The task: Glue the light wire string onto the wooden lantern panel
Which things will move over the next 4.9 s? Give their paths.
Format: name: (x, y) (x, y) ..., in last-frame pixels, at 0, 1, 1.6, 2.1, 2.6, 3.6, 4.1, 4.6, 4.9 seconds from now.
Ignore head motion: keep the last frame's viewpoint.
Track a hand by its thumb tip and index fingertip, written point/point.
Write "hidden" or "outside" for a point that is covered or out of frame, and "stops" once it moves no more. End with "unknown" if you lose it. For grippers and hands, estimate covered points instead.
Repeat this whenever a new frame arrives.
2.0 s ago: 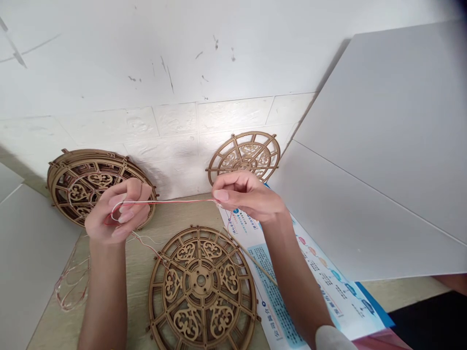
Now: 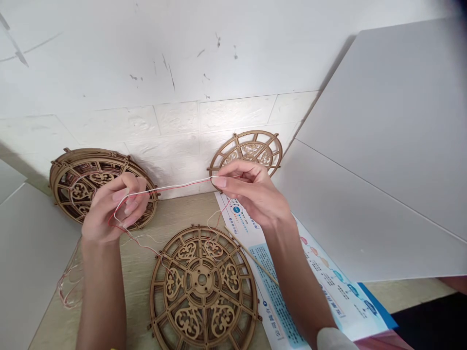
thin red and white light wire: (169, 187) (168, 182) (192, 217) (205, 193) (171, 191) (159, 203) (161, 197) (167, 188) (169, 187)
left hand: (125, 195)/(129, 208) (123, 191)/(126, 197) (152, 224)/(159, 228) (207, 200)/(204, 213) (144, 183)/(150, 197) (119, 187)/(117, 202) (117, 192)/(111, 206) (126, 194)/(120, 207) (126, 192)/(123, 205)
right hand: (211, 183)/(218, 181) (209, 183)/(226, 184) (227, 203)/(235, 201) (204, 199)/(215, 199) (199, 188)/(180, 209) (190, 208)/(188, 206) (195, 200)/(196, 199) (200, 185)/(200, 184) (204, 184)/(203, 182)

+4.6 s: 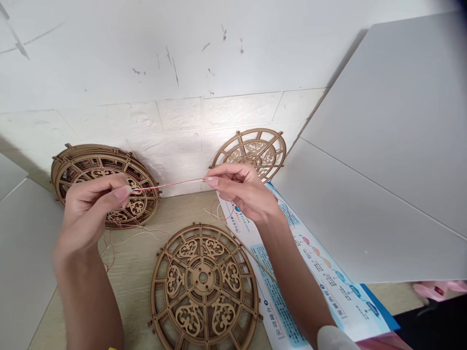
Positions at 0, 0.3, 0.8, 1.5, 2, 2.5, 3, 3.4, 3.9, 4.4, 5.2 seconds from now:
thin red and white light wire: (169, 185) (172, 184) (171, 184) (162, 207) (168, 205) (167, 197) (168, 194) (179, 192) (183, 188) (190, 190) (188, 189)
left hand: (127, 190)/(121, 204) (128, 188)/(124, 202) (123, 190)/(98, 212) (123, 190)/(117, 207) (123, 194)/(120, 207) (122, 197)/(121, 205) (120, 195)/(119, 213) (136, 193)/(133, 208) (142, 188)/(137, 206) (149, 191)/(138, 208) (120, 188)/(115, 205)
right hand: (204, 182)/(203, 181) (208, 181)/(207, 180) (219, 179)/(207, 182) (189, 194)/(198, 216) (199, 206)/(205, 211) (199, 201)/(199, 203) (204, 197)/(208, 199) (216, 194)/(221, 197) (221, 186)/(224, 191) (226, 187)/(230, 192) (247, 188)/(237, 188)

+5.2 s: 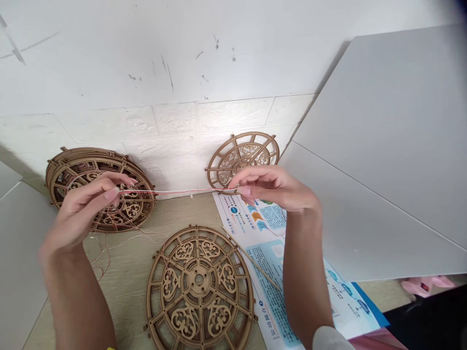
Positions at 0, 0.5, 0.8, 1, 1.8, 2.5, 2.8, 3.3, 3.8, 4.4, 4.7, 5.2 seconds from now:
thin red and white light wire: (182, 192) (211, 167) (245, 193) (257, 203) (293, 231) (293, 231) (293, 231) (293, 231) (293, 231) (265, 251) (268, 261) (270, 267)
round carved wooden lantern panel: (198, 280) (198, 280) (198, 280) (198, 280) (200, 288) (199, 290) (198, 289) (198, 299) (202, 296) (205, 292) stops
left hand: (116, 191)/(111, 208) (124, 203)/(125, 215) (174, 207)/(185, 182) (167, 211)/(176, 202) (171, 272)/(171, 271) (176, 287)/(177, 279) (170, 283)/(172, 277) (191, 341)/(188, 326) outside outside outside outside
right hand: (239, 190)/(230, 190) (312, 134)/(306, 129) unknown

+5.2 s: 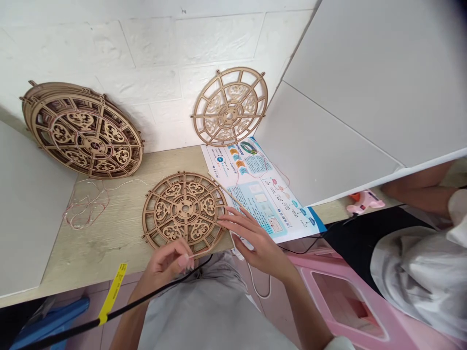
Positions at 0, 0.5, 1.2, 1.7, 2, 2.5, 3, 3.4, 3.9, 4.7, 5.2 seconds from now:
thin red and white light wire: (238, 190) (227, 221) (251, 186) (248, 177) stops
left hand: (185, 256)/(185, 268) (206, 291)/(203, 294) (173, 265)/(170, 251) (181, 259)/(178, 256) (191, 258)/(188, 254) (187, 254)/(180, 236) (162, 258)/(146, 231) (159, 251)/(148, 237) (154, 215)/(148, 211) (148, 220)/(145, 206) (148, 225)/(149, 210)
right hand: (234, 233)/(218, 222) (206, 286)/(208, 289) (279, 193)/(277, 197) (223, 239)/(218, 226) (210, 254)/(204, 250) (218, 245)/(214, 245) (215, 253)/(213, 249) (206, 253)/(207, 251) (203, 256)/(203, 255) (200, 257)/(199, 255) (206, 237)/(199, 219)

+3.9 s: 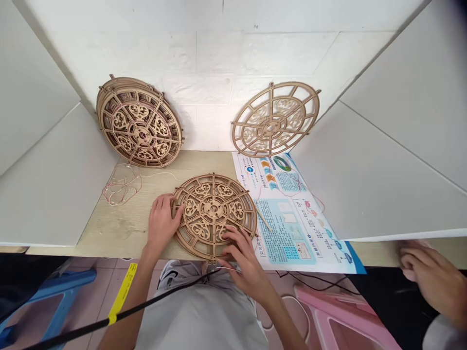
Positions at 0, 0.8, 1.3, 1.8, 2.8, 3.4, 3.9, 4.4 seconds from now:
thin red and white light wire: (292, 191) (292, 191) (292, 191) (292, 191) (292, 191) (292, 191) (293, 198) (353, 191)
left hand: (181, 207)/(175, 202) (174, 210)/(172, 197) (175, 214)/(176, 201) (173, 215)/(176, 198) (173, 216)/(174, 200) (191, 231)/(194, 224) (204, 243)/(207, 221) (201, 236)/(203, 216)
right hand: (223, 258)/(223, 257) (221, 259)/(220, 256) (228, 241)/(224, 221) (238, 225)/(245, 210) (237, 225)/(237, 209) (235, 250)/(240, 248) (276, 224)/(273, 232) (431, 150)/(418, 160)

